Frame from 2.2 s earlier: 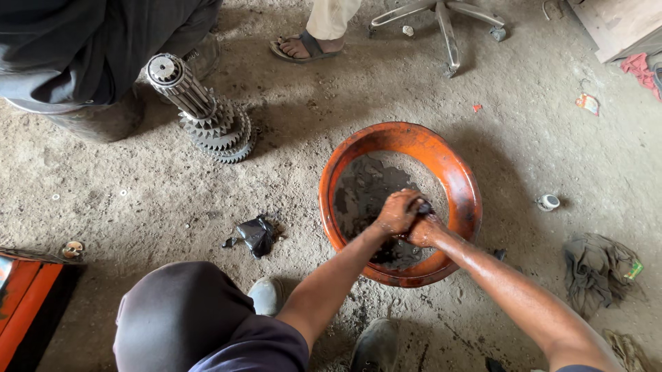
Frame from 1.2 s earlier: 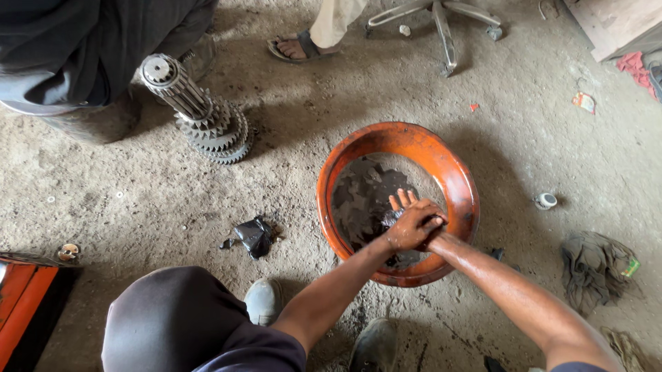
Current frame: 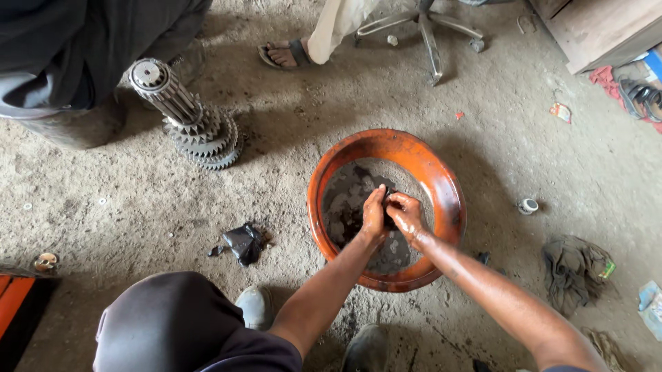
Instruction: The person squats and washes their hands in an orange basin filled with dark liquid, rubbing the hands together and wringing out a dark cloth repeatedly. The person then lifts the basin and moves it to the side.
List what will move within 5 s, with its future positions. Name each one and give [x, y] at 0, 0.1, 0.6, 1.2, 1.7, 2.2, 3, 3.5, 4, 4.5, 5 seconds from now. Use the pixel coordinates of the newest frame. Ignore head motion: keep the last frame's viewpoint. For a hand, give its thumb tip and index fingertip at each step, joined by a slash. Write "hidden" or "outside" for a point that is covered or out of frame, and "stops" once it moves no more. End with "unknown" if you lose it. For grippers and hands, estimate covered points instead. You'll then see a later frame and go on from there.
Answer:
small dark wet cloth: [388, 210] [390, 207] [391, 207] [407, 204] [399, 180] [431, 209] [410, 203] [399, 200] [430, 233] [396, 205] [399, 199]
left hand: [381, 185]/[389, 188] [378, 184]/[389, 189] [381, 188]/[393, 192] [399, 186]/[399, 185] [394, 173]/[396, 167] [430, 209]/[437, 199] [423, 222]/[438, 213] [398, 193]/[399, 184] [419, 216]/[427, 208] [386, 197]/[393, 187] [385, 194]/[394, 182]
right hand: [388, 206]/[386, 200] [388, 206]/[385, 200] [389, 201]/[391, 197] [407, 191]/[403, 189] [427, 165]/[398, 168] [437, 166]/[404, 170] [444, 169]/[413, 167] [444, 156]/[415, 147] [439, 153]/[408, 152] [405, 183]/[412, 162] [408, 189]/[408, 162]

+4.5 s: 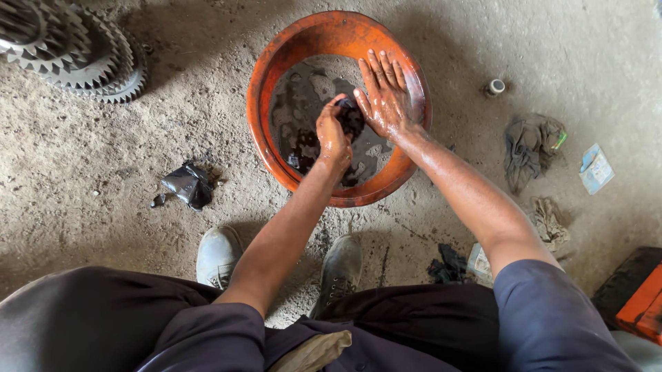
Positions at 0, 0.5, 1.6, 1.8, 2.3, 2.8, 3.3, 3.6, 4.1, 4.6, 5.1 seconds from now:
small dark wet cloth: [350, 117] [352, 109] [358, 95] [346, 95] [342, 127] [401, 140] [376, 147] [332, 126] [328, 114] [339, 114] [352, 109]
left hand: [337, 110]/[344, 94] [336, 106]/[344, 89] [360, 98]/[361, 76] [348, 97]/[348, 84] [374, 131]/[386, 121] [404, 141]/[411, 135] [375, 147]/[385, 144] [331, 129]/[332, 115] [327, 127]/[321, 113] [340, 112]/[332, 97] [352, 97]/[356, 98]
right hand: [357, 90]/[363, 59] [361, 96]/[359, 60] [354, 132]/[348, 107] [344, 141]/[341, 117] [351, 147]/[340, 110] [351, 135]/[338, 110] [356, 147]/[348, 123] [363, 155]/[359, 133] [355, 135]/[353, 116] [355, 108]/[348, 120] [361, 86]/[345, 99]

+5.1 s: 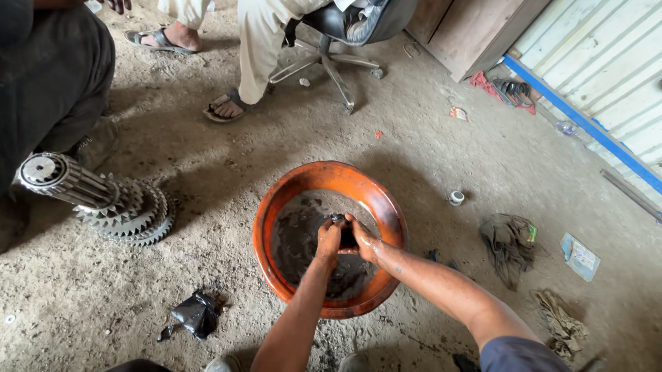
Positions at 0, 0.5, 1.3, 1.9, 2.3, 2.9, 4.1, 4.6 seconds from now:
small dark wet cloth: [344, 231] [344, 231] [355, 239] [339, 228] [357, 231] [348, 243] [337, 267] [334, 250]
left hand: [341, 222]/[345, 222] [341, 229]/[333, 220] [345, 220]/[342, 223] [347, 220]/[341, 223] [360, 218]/[358, 221] [344, 220]/[338, 222] [302, 228]/[312, 225] [310, 238]/[313, 237]
right hand: [349, 213]/[339, 225] [347, 219]/[343, 226] [343, 236]/[340, 246] [334, 239]/[335, 242] [344, 232]/[338, 233] [338, 243]/[336, 249] [343, 266]/[334, 253] [341, 241]/[337, 241]

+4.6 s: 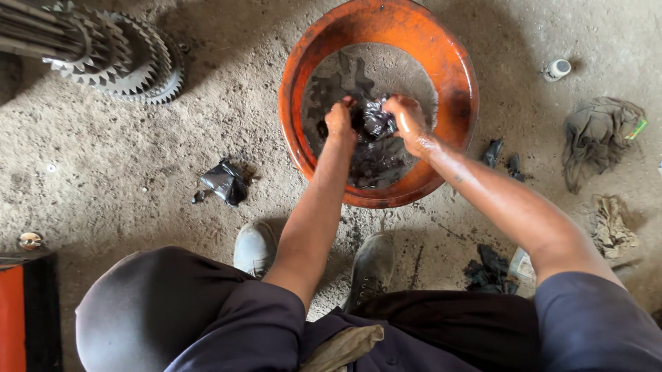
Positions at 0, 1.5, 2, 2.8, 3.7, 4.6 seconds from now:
small dark wet cloth: [374, 118] [367, 124] [371, 148] [370, 96] [389, 111] [367, 128]
left hand: [346, 99]/[350, 98] [323, 95]/[344, 85] [319, 91]/[344, 74] [355, 87]/[375, 80] [369, 96]/[340, 74] [346, 106]/[341, 73]
right hand: [387, 109]/[382, 108] [362, 130]/[357, 117] [366, 148]/[363, 138] [363, 93]/[360, 87] [394, 121]/[386, 108] [363, 131]/[360, 126]

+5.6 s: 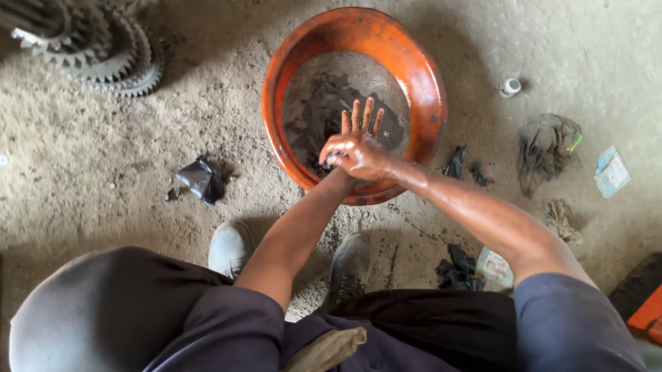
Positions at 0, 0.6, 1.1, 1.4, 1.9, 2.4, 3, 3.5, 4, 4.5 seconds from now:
small dark wet cloth: [335, 158] [402, 87] [377, 110] [382, 112] [383, 110] [384, 108] [381, 105] [377, 111] [368, 100] [373, 110]
left hand: [376, 133]/[380, 103] [380, 145]/[391, 115] [383, 151]/[388, 135] [403, 151]/[410, 131] [403, 112]/[399, 118] [368, 89]/[369, 86] [377, 99]/[375, 96] [376, 101]/[374, 94] [364, 94]/[361, 83] [364, 97]/[358, 78]
right hand: [333, 156]/[327, 155] [397, 80]/[394, 77] [360, 118]/[356, 113] [377, 111]/[383, 117] [392, 100]/[384, 103] [379, 83]/[369, 93] [369, 86]/[365, 88] [369, 84]/[366, 86] [369, 96]/[365, 100] [369, 90]/[369, 92]

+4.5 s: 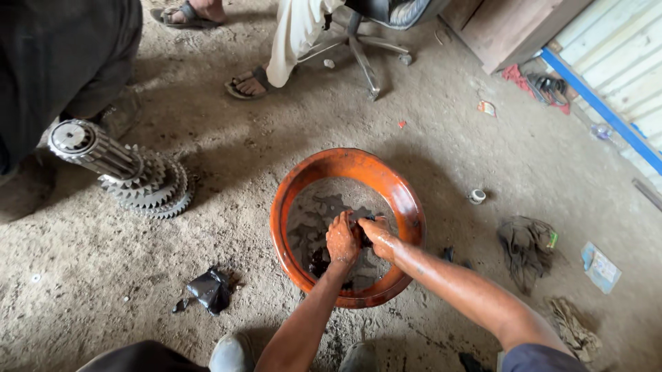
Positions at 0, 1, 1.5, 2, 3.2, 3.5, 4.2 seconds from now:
small dark wet cloth: [364, 230] [359, 215] [349, 208] [341, 211] [343, 208] [368, 219] [363, 222]
left hand: [355, 221]/[349, 207] [306, 199]/[328, 210] [330, 200]/[350, 205] [334, 202]/[337, 196] [345, 207]/[345, 199] [368, 221]/[373, 212] [367, 223]/[370, 213]
right hand: [360, 215]/[360, 216] [365, 197]/[357, 195] [353, 195]/[350, 192] [357, 211]/[361, 184] [377, 196]/[345, 203] [382, 193]/[353, 200] [376, 205]/[350, 212]

